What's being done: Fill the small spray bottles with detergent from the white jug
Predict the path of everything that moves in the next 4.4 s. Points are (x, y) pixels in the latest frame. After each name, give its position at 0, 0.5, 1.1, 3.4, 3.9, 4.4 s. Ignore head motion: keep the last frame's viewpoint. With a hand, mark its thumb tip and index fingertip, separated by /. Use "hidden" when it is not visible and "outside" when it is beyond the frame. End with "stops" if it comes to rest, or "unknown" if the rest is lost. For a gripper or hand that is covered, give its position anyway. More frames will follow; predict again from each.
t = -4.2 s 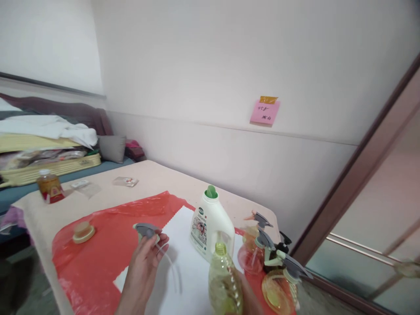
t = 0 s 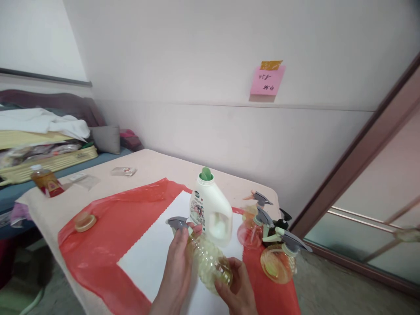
yellow ribbed spray bottle: (210, 262) (208, 269) (206, 260) (124, 228) stops
grey and green spray head: (178, 223) (180, 223) (174, 222) (111, 210) (106, 210) (107, 210)
left hand: (185, 226)/(192, 226) (188, 228)/(194, 229) (183, 225)/(188, 227) (131, 222)/(109, 220) (150, 224)/(116, 232) (195, 235)/(180, 224)
right hand: (219, 278)/(225, 262) (229, 263)/(217, 262) (221, 279)/(219, 254) unknown

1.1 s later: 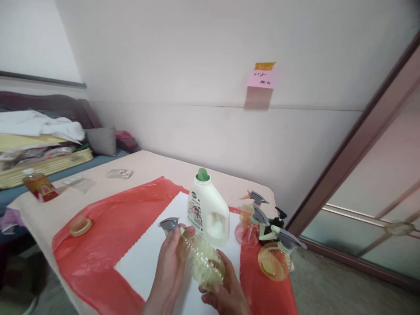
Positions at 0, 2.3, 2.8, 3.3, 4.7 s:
yellow ribbed spray bottle: (203, 261) (121, 231) stops
grey and green spray head: (170, 224) (107, 213) (102, 213) stops
yellow ribbed spray bottle: (274, 261) (274, 261) (274, 261) hidden (200, 273)
grey and green spray head: (287, 239) (287, 239) (287, 239) hidden (172, 228)
left hand: (180, 226)/(185, 228) (128, 225)/(105, 223) (147, 226)/(113, 236) (192, 235)/(178, 225) (183, 234)/(188, 233)

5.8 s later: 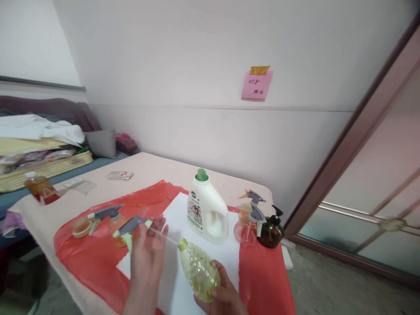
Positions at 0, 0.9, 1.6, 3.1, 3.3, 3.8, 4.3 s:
yellow ribbed spray bottle: (199, 270) (226, 181) (208, 160) (215, 264) (211, 266) (210, 262) (206, 265)
grey and green spray head: (132, 227) (130, 224) (127, 224) (125, 229) (126, 228) (170, 229) (173, 228)
left hand: (144, 221)/(152, 221) (142, 222)/(149, 222) (138, 222)/(149, 220) (139, 222)/(145, 223) (141, 222)/(147, 224) (180, 229)/(186, 228) (185, 229)/(192, 231)
right hand: (215, 291)/(213, 264) (230, 184)/(239, 172) (201, 152)/(212, 141) (234, 265)/(232, 252) (231, 268)/(229, 253) (221, 277)/(227, 258) (223, 270)/(218, 264)

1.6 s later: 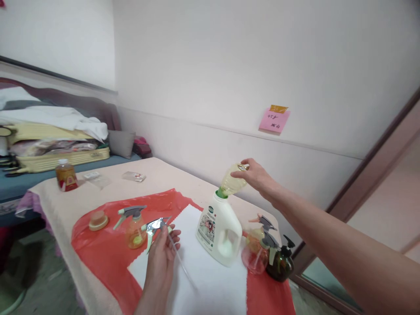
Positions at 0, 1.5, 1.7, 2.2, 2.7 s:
yellow ribbed spray bottle: (234, 179) (231, 282) (227, 284) (229, 278) (224, 281)
grey and green spray head: (155, 225) (150, 229) (152, 229) (192, 238) (195, 237)
left hand: (166, 225)/(172, 225) (165, 225)/(168, 227) (168, 225)/(170, 228) (203, 240)/(205, 240) (207, 241)/(210, 244)
right hand: (232, 172)/(240, 164) (251, 287)/(246, 274) (249, 289)/(243, 275) (241, 295)/(241, 279) (241, 289)/(231, 284)

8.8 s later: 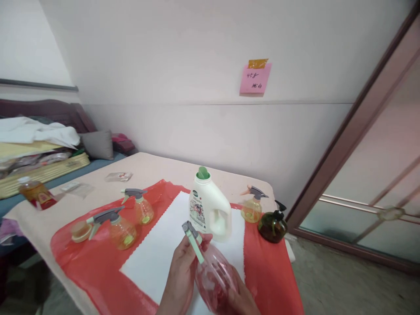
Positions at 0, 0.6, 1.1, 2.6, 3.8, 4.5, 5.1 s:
pink spray bottle: (215, 278) (213, 278) (213, 280) hidden (207, 157) (207, 157) (227, 187)
grey and green spray head: (192, 233) (180, 232) (178, 230) (127, 229) (119, 232) (122, 231) (134, 228)
left hand: (198, 240)/(204, 236) (189, 236)/(194, 234) (188, 237)/(192, 234) (144, 226)/(153, 222) (147, 227)/(153, 223) (149, 227)/(156, 223) (155, 226)/(161, 223)
right hand: (228, 287)/(213, 264) (241, 269)/(211, 265) (237, 275)/(214, 263) unknown

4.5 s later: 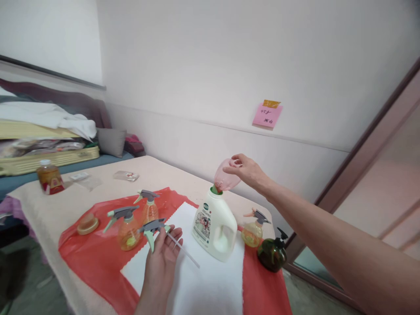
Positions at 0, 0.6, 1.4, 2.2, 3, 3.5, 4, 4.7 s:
pink spray bottle: (227, 175) (243, 205) (229, 277) (226, 277) (221, 286) (217, 281) (217, 283) (192, 265)
grey and green spray head: (153, 227) (157, 227) (149, 231) (189, 237) (189, 233) (185, 233) (187, 233) (184, 231)
left hand: (164, 229)/(171, 227) (168, 230)/(175, 228) (161, 226)/(169, 227) (202, 242)/(206, 243) (200, 241)/(203, 244) (196, 240)/(199, 242) (199, 240)/(200, 242) (192, 239)/(191, 242)
right hand: (225, 167)/(230, 160) (252, 205)/(255, 195) (251, 282)/(241, 265) (244, 294)/(238, 272) (237, 279)/(215, 284) (224, 307)/(229, 273) (235, 277)/(213, 289) (188, 272)/(193, 244)

